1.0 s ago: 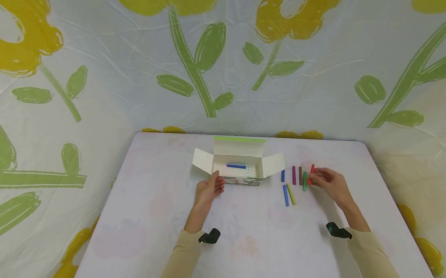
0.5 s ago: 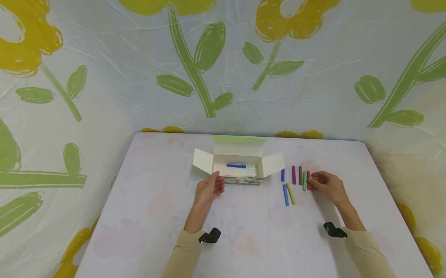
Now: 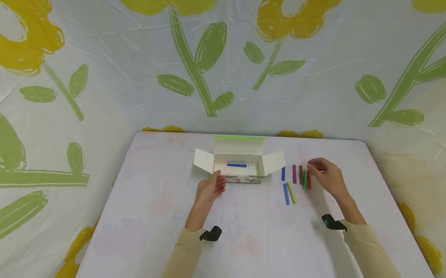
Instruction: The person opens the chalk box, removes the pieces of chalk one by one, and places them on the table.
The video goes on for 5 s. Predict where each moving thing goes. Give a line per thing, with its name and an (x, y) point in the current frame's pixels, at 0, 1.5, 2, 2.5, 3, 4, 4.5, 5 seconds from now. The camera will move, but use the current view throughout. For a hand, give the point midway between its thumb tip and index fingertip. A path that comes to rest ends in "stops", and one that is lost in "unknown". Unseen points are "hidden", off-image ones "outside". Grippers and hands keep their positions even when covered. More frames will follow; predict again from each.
blue chalk stick: (237, 165) (237, 165) (236, 166) (235, 170) (235, 171) (264, 159) (286, 161) (302, 174)
right hand: (315, 164) (250, 160) (246, 167) (244, 171) (243, 173) (272, 161) (294, 165) (310, 176)

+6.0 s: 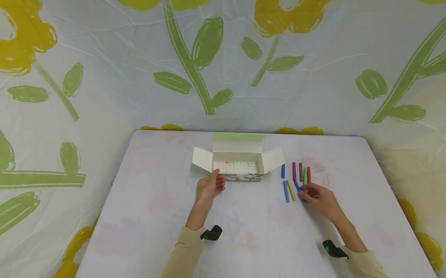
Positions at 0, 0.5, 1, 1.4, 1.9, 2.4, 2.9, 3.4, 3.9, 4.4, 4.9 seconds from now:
pink chalk stick: hidden hidden hidden hidden hidden hidden hidden hidden (236, 164) (249, 161) (265, 161)
right hand: (308, 192) (308, 180) (301, 161) (281, 152) (256, 160) (245, 168) (242, 172) (242, 173) (242, 167) (253, 160) (271, 161)

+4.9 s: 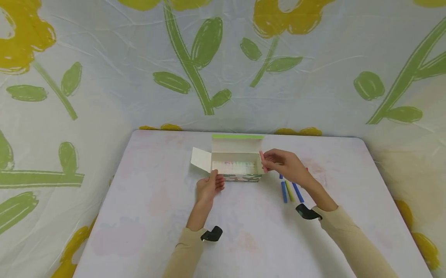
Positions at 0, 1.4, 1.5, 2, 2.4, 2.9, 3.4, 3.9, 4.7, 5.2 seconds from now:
pink chalk stick: (263, 161) (307, 185) (308, 188) (310, 196) stops
right hand: (270, 162) (314, 185) (315, 187) (317, 195) (315, 190) (309, 169) (296, 153) (268, 152) (241, 164) (239, 170)

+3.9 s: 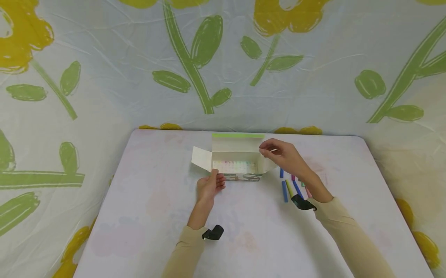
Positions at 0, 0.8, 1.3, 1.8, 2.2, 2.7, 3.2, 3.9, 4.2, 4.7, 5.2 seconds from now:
light green chalk stick: hidden hidden hidden hidden hidden hidden (238, 166) (252, 158) (264, 159) (285, 165) (305, 177)
right hand: (268, 151) (241, 163) (240, 169) (239, 173) (239, 175) (239, 173) (238, 164) (258, 153) (270, 153) (294, 158) (314, 169)

